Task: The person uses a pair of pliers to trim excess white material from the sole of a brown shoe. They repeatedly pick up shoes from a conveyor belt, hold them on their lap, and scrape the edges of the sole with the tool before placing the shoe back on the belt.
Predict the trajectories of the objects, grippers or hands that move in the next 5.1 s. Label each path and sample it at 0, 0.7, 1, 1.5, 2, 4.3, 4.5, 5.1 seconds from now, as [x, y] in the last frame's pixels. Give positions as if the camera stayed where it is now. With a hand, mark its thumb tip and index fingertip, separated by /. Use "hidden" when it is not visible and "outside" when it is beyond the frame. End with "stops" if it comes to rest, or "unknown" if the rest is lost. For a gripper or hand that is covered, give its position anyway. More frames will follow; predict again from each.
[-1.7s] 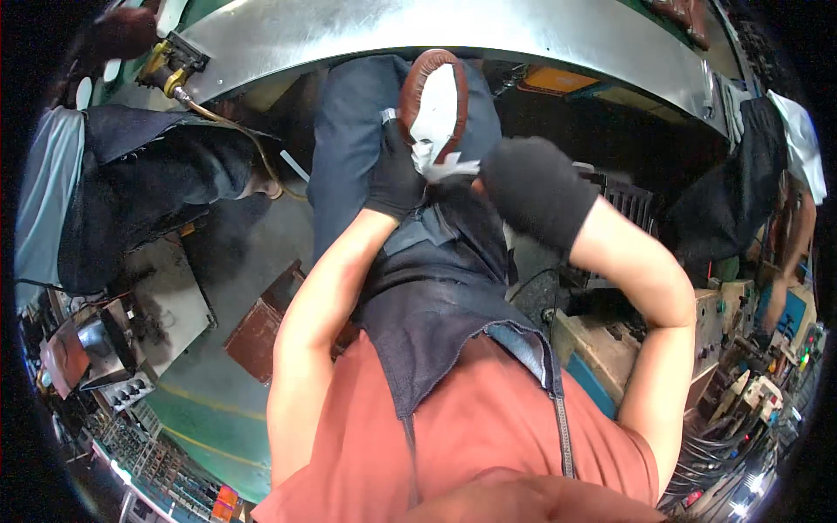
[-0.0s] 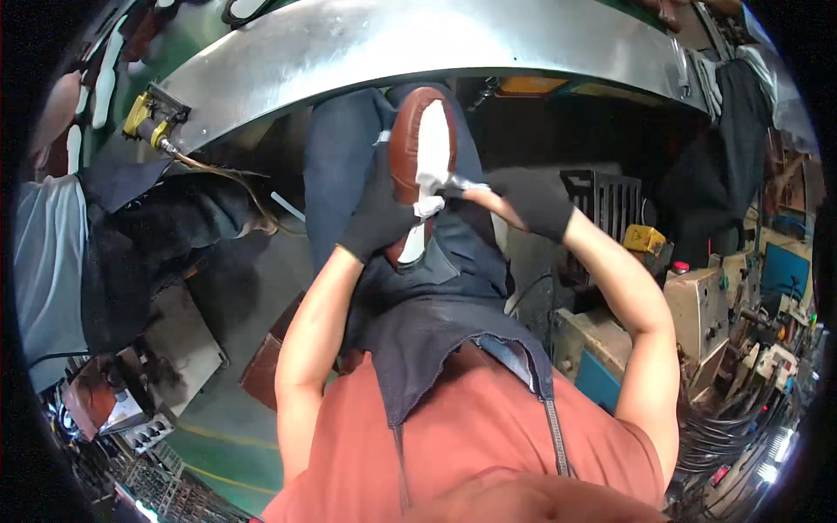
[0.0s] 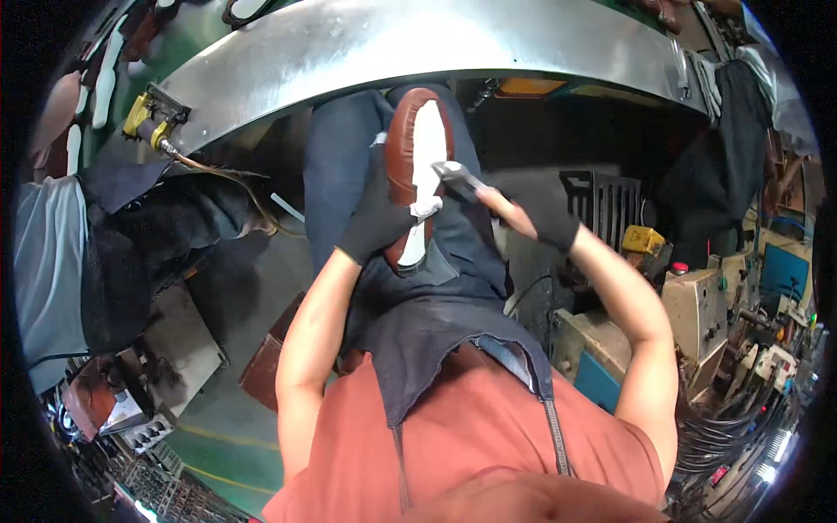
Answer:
metal pliers: [463, 182] [453, 177] [456, 182] [465, 184] [471, 183] [428, 160] [413, 185] [425, 179]
brown shoe with white sole: [418, 173] outside outside outside outside hidden hidden hidden
brown shoe with white sole: hidden outside outside outside [368, 202] [401, 197] stops
left hand: [440, 204]/[398, 138] outside outside outside [345, 155]/[346, 130] [387, 213]/[376, 182] [389, 205]/[389, 176] [406, 209]/[377, 170]
right hand: [481, 201]/[478, 211] [455, 186]/[442, 209] [457, 190]/[445, 214] [471, 185]/[452, 200] [482, 208]/[462, 234] [438, 164]/[447, 183] [430, 195]/[460, 191] [441, 192]/[463, 194]

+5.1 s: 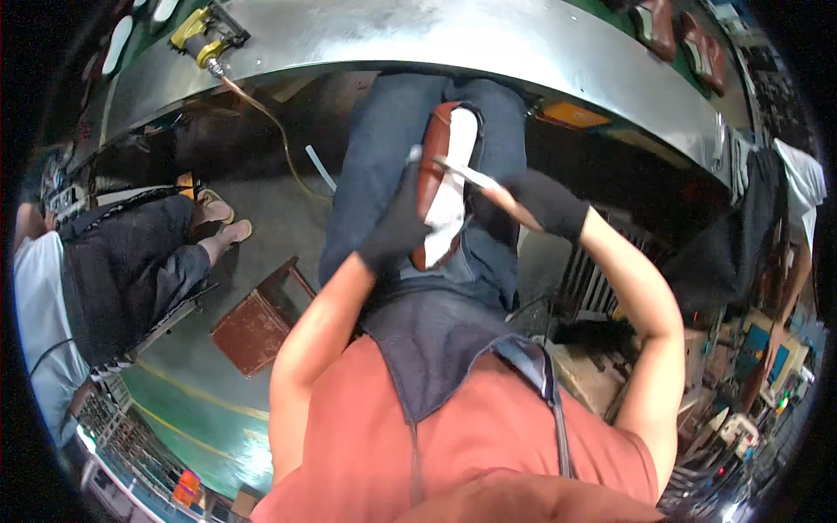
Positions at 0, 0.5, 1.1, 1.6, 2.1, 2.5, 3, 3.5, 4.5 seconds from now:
metal pliers: [471, 175] [449, 192] [452, 236] [509, 216] [480, 194] [498, 199] [475, 193] [491, 169] [512, 176]
brown shoe with white sole: [445, 186] [442, 174] [441, 178] [454, 169] [472, 159] [480, 146] [453, 157] [474, 152] [468, 161]
left hand: [442, 199]/[421, 154] [430, 216]/[430, 205] [447, 246]/[425, 208] [430, 186]/[417, 161] [460, 226]/[438, 179] [465, 181]/[434, 141] [434, 155]/[424, 125] [471, 174]/[452, 133] [464, 144]/[459, 130]
right hand: [486, 192]/[502, 199] [484, 223]/[496, 226] [471, 253]/[482, 239] [524, 244]/[517, 244] [501, 211]/[522, 209] [512, 211]/[528, 229] [494, 219]/[507, 220] [505, 186]/[514, 183] [531, 208]/[540, 221]

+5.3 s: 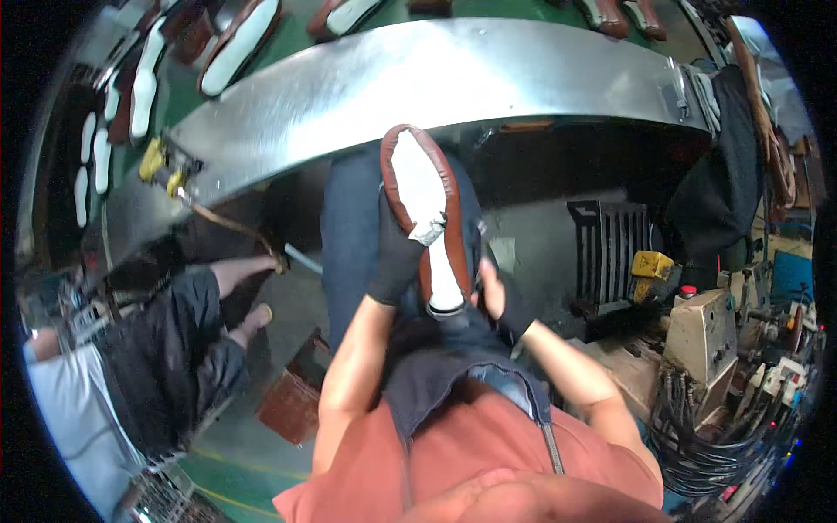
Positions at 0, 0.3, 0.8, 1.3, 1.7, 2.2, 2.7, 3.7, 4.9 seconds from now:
metal pliers: [485, 251] [443, 228] [441, 217] [438, 220] [450, 225] [444, 226] [461, 213] [421, 222] [400, 250]
brown shoe with white sole: [426, 216] outside outside outside outside outside outside hidden hidden
brown shoe with white sole: [347, 16] [347, 16] [347, 16] [342, 14] [318, 12] [313, 17] [313, 17] [313, 17] hidden
brown shoe with white sole: hidden outside outside outside outside outside [326, 187] [394, 233] [400, 232]
left hand: [439, 217]/[412, 183] outside outside [344, 20]/[316, 5] [345, 1]/outside outside [253, 180]/[241, 156] [337, 164]/[376, 171] [370, 202]/[390, 190]
right hand: [490, 254]/[473, 272] [450, 240]/[448, 248] [444, 222]/[439, 215] [442, 226]/[437, 229] [454, 223]/[442, 241] [447, 228]/[440, 247] [467, 220]/[456, 234] [436, 223]/[411, 245] [398, 277]/[399, 289]

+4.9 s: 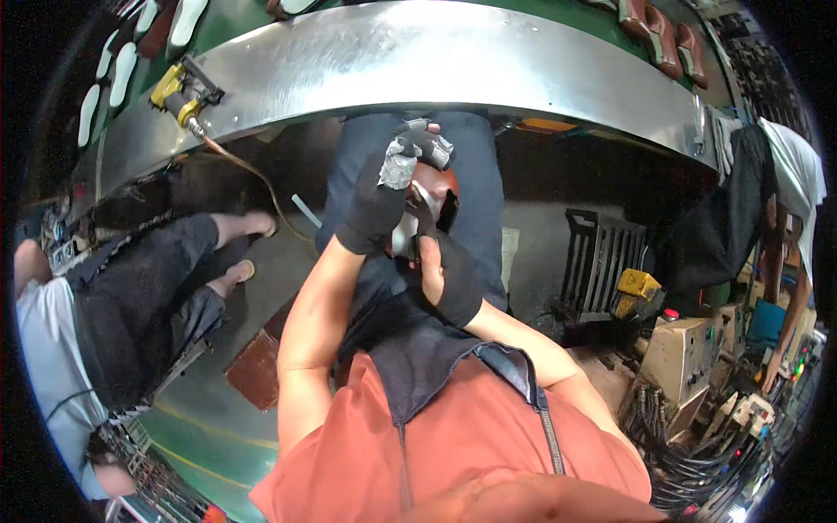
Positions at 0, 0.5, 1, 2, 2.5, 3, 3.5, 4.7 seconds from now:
metal pliers: [426, 216] [449, 302] [466, 371] [464, 175] [444, 192] [438, 197] [453, 216] [505, 234]
brown shoe with white sole: [426, 199] [420, 291] [431, 306] [426, 218] [424, 212] [428, 212] [426, 201] [435, 200]
left hand: [419, 157]/[440, 151] [452, 359]/[416, 262] [461, 345]/[452, 275] [418, 219]/[400, 187] [398, 189]/[415, 176] [436, 213]/[406, 165] [418, 236]/[412, 223] [411, 202]/[408, 184]
right hand: [422, 242]/[416, 256] [464, 364]/[457, 334] [458, 365]/[455, 332] [467, 176]/[471, 195] [456, 211]/[475, 209] [454, 220]/[456, 221] [472, 236]/[487, 260] [518, 255]/[509, 268]

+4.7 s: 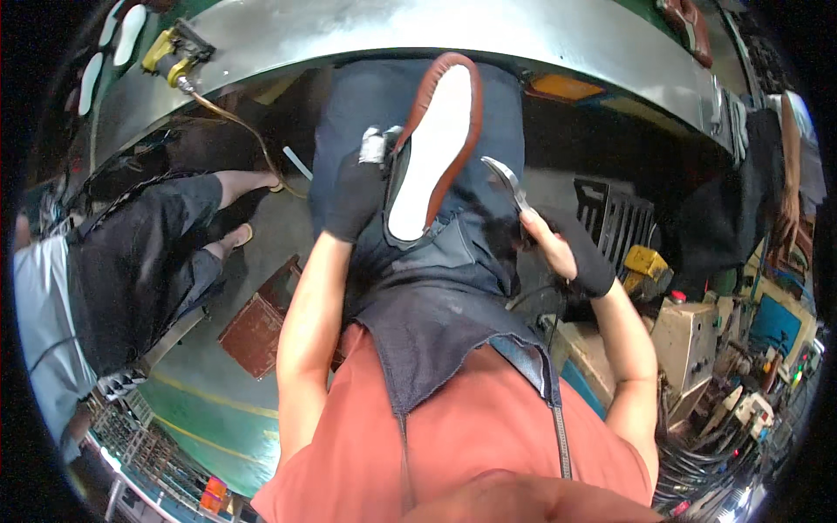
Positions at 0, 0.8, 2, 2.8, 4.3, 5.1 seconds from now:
metal pliers: [510, 187] [466, 163] [398, 159] [482, 207] [509, 158] [409, 181]
brown shoe with white sole: hidden hidden hidden outside [394, 173] [403, 164]
brown shoe with white sole: [433, 148] [445, 119] [437, 128] [485, 31] outside hidden
left hand: [407, 150]/[405, 133] [426, 147]/[400, 114] [451, 159]/[442, 121] [474, 70]/[445, 30] [370, 113]/[378, 95] [363, 107]/[420, 112]
right hand: [524, 210]/[513, 226] [493, 181]/[515, 169] [458, 175]/[481, 159] [488, 211]/[464, 240] [513, 182]/[487, 210] [409, 210]/[403, 200]

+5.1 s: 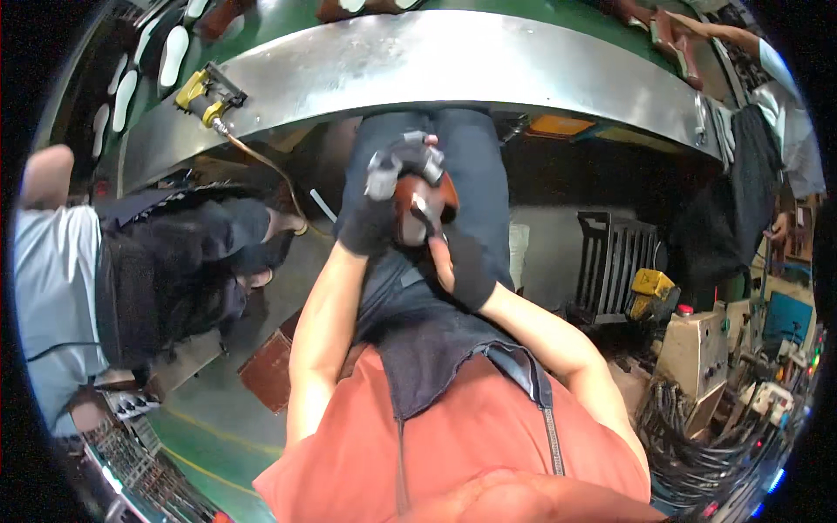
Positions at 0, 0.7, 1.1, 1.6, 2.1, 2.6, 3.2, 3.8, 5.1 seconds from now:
metal pliers: [426, 220] [461, 338] [486, 331] [467, 168] [460, 195] [483, 160] [474, 214] [430, 284] [476, 212]
brown shoe with white sole: [424, 203] [409, 248] [428, 256] [434, 207] [438, 208] [433, 205] [440, 201] [440, 201] [455, 185]
left hand: [389, 156]/[434, 160] [444, 280]/[421, 246] [454, 277]/[427, 209] [433, 189]/[418, 167] [442, 234]/[426, 193] [441, 173]/[413, 153] [438, 239]/[435, 224] [443, 253]/[437, 228] [456, 236]/[429, 193]
right hand: [427, 245]/[421, 237] [464, 347]/[464, 315] [479, 325]/[482, 299] [478, 162]/[468, 198] [478, 212]/[505, 212] [501, 171]/[530, 163] [491, 228]/[506, 245] [457, 300]/[472, 286] [492, 224]/[506, 215]

